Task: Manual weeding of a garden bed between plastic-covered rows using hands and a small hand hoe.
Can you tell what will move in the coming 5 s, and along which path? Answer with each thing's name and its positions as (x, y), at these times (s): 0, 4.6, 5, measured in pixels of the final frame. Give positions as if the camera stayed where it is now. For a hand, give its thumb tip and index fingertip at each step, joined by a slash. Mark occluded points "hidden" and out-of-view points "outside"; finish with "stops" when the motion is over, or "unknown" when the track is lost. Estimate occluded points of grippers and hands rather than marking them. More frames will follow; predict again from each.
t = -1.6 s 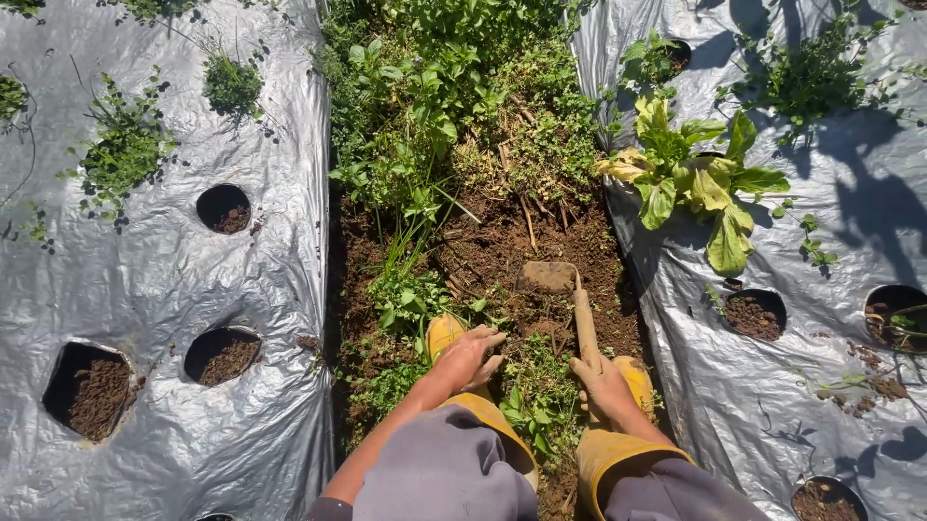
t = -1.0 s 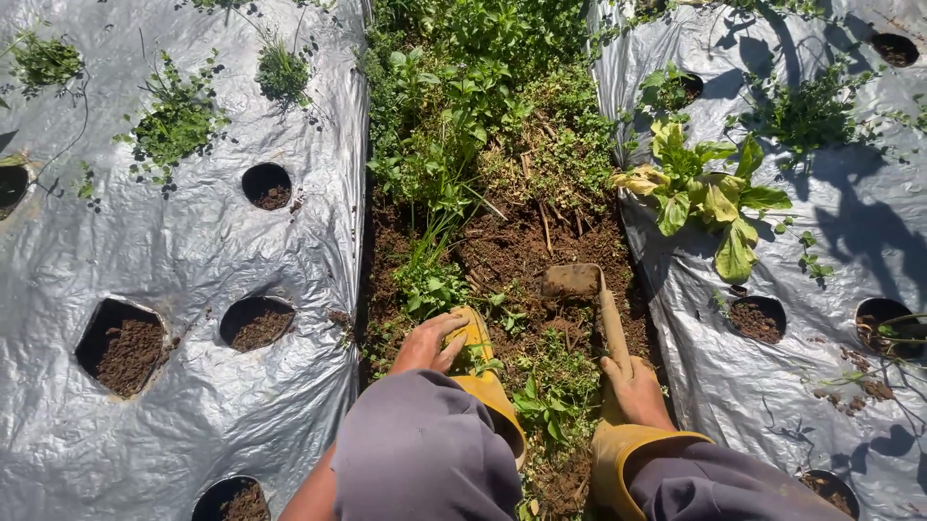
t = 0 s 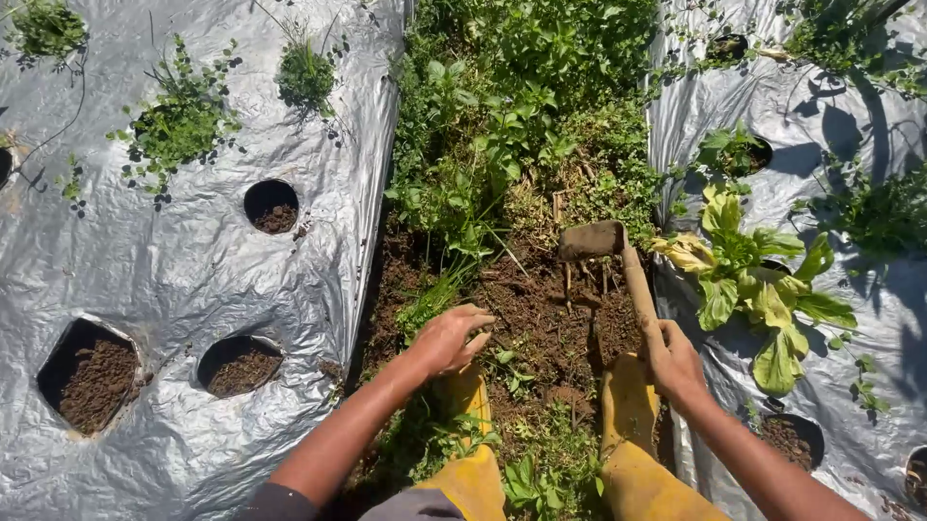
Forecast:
small hand hoe with wooden handle: (633, 272) (628, 189) (632, 185)
left hand: (485, 336)/(491, 323) (445, 266)/(441, 275) (467, 222)/(459, 230)
right hand: (649, 318)/(644, 335) (649, 187)/(638, 207) (660, 191)/(652, 194)

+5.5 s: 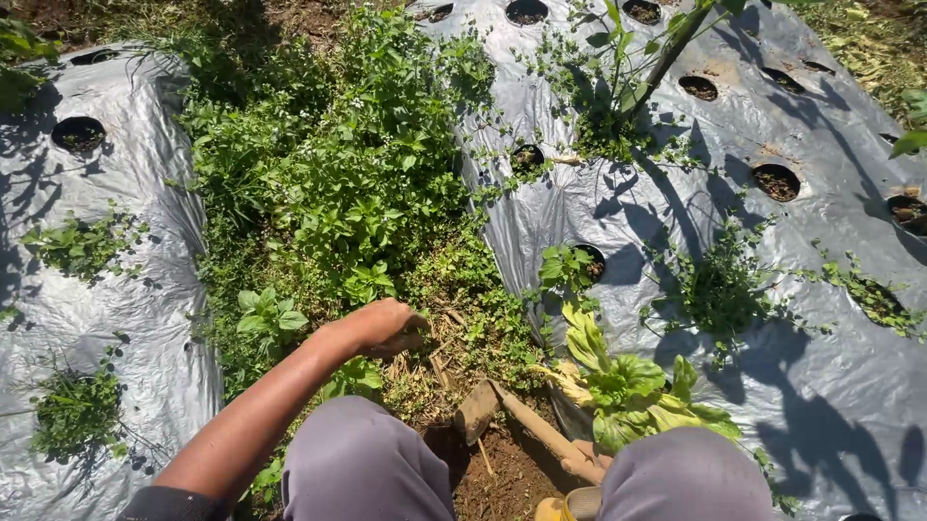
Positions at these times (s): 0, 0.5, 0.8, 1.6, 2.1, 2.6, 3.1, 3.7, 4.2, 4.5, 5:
small hand hoe with wooden handle: (521, 414) (545, 445) stops
bushy small-leaved weed clump: (720, 289) (720, 289) (720, 289) (720, 289) (699, 284) (714, 285) stops
left hand: (417, 346)/(407, 352) (615, 315)/(613, 302) (654, 349)/(659, 339) (665, 354)/(655, 354) (653, 348)/(642, 350) (675, 343)/(672, 322) (692, 332)/(692, 316) (699, 335)/(697, 317) (702, 333)/(702, 316) (706, 332)/(703, 316) (699, 335)/(703, 314)
right hand: (565, 457)/(560, 449) (753, 456)/(746, 476) (774, 358)/(769, 357) (720, 344)/(712, 339) (701, 344)/(695, 340) (716, 338)/(719, 330) (706, 339)/(712, 329) (703, 339)/(713, 335) (717, 338)/(714, 318) (708, 332)/(709, 322) (709, 340)/(708, 326)

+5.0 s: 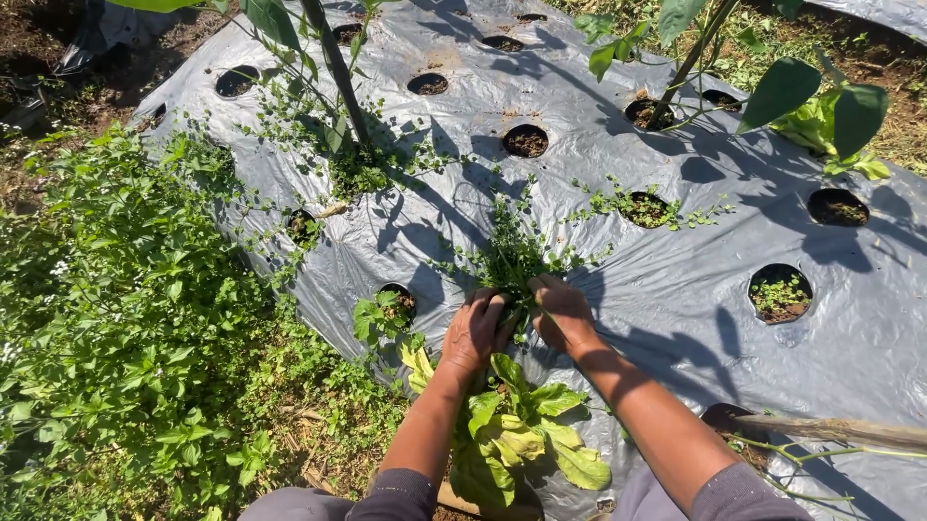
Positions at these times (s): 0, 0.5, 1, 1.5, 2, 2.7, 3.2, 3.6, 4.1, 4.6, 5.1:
right hand: (545, 310)/(540, 296) (546, 300)/(540, 294) (532, 309)/(526, 293) (540, 305)/(551, 281) (535, 296)/(543, 279) (537, 295)/(540, 276) (532, 295)/(531, 276) (528, 307)/(532, 281) (531, 296)/(538, 274) (517, 297)/(525, 285) (519, 300)/(533, 299)

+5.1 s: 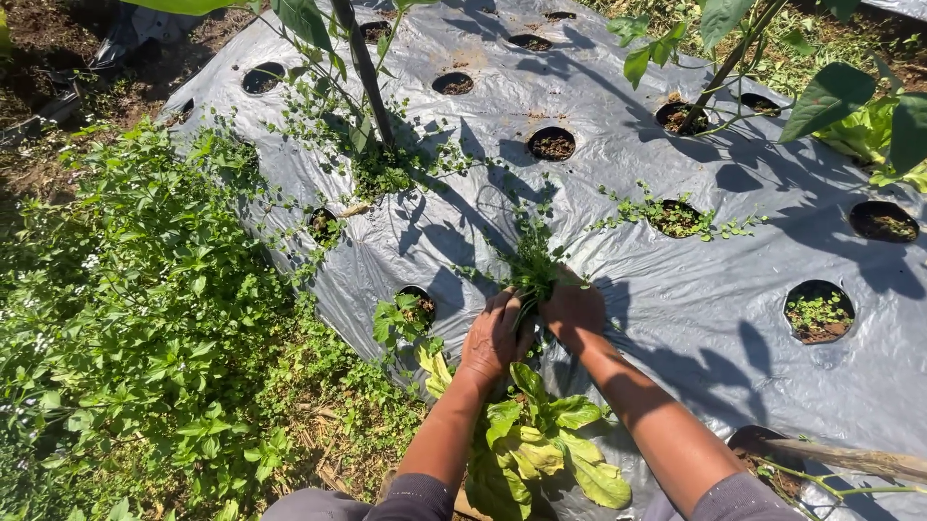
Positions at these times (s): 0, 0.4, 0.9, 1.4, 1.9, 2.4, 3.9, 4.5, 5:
bushy small-leaved weed clump: (532, 263) (540, 257) (515, 269) (505, 280) (499, 277) (502, 273) (555, 250) (423, 371) (405, 502)
left hand: (530, 325)/(521, 297) (528, 326)/(524, 298) (525, 326)/(520, 309) (520, 327)/(516, 317) (523, 329)/(518, 319) (528, 326)/(522, 305) (482, 355)/(489, 330) (383, 401)/(388, 385) (341, 454)/(349, 443)
right hand: (539, 302)/(554, 302) (535, 298)/(559, 302) (527, 302)/(553, 298) (531, 300)/(552, 292) (531, 296)/(548, 287) (524, 294)/(538, 285) (541, 300)/(549, 303) (386, 461)/(428, 457) outside

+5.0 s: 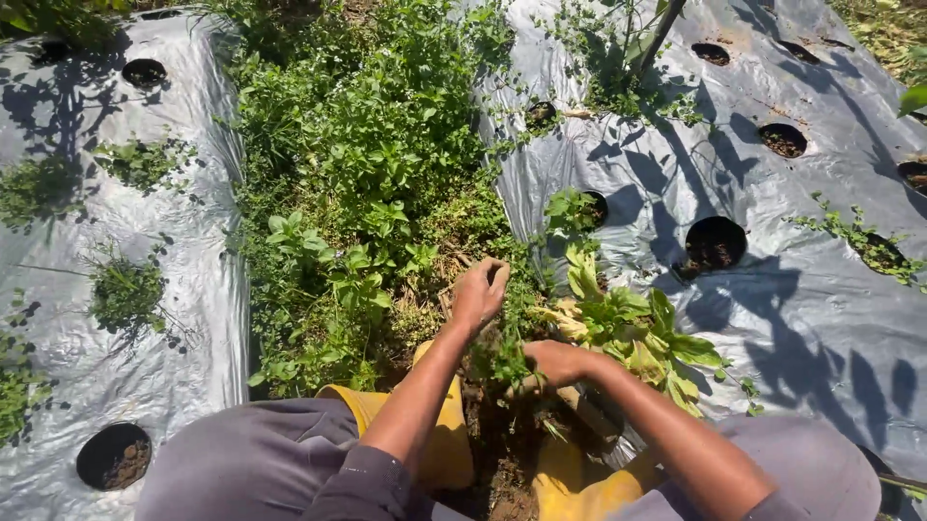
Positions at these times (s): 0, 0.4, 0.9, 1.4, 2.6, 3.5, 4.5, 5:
bunch of wilted yellow leaves: (575, 294) (575, 294) (575, 294) (575, 294) (575, 294) (585, 291) (629, 282) (615, 294)
left hand: (508, 268)/(510, 269) (594, 307)/(594, 297) (608, 338)/(608, 338) (608, 330)/(602, 340) (586, 344)/(577, 358) (602, 331)/(590, 328) (621, 341)/(606, 328) (616, 346)/(604, 354)
right hand: (514, 387)/(512, 352) (650, 273)/(646, 273) (627, 329)/(632, 319) (621, 321)/(631, 322) (649, 280)/(648, 281) (606, 327)/(616, 304) (619, 318)/(647, 307) (623, 328)/(644, 323)

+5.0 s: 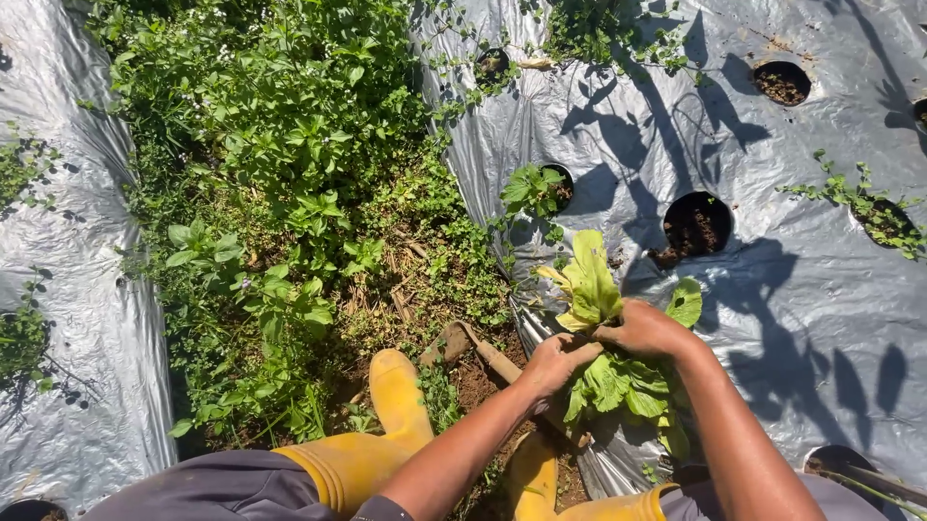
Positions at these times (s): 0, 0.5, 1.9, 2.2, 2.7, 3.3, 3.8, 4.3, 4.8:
bunch of wilted yellow leaves: (585, 282) (583, 267) (581, 263) (585, 261) (593, 246) (458, 345) stops
left hand: (585, 347)/(574, 352) (595, 350)/(583, 338) (596, 335)/(595, 326) (588, 338)/(587, 331) (583, 344)/(582, 342) (568, 357)/(570, 352) (571, 344)/(563, 339) (577, 360)/(572, 357) (573, 356)/(567, 350)
right hand: (592, 330)/(616, 318) (583, 316)/(599, 316) (595, 308)/(601, 304) (595, 311)/(600, 306) (591, 297)/(594, 297) (589, 294)/(583, 286) (602, 336)/(579, 310) (561, 307)/(561, 306) (566, 334)/(572, 322)

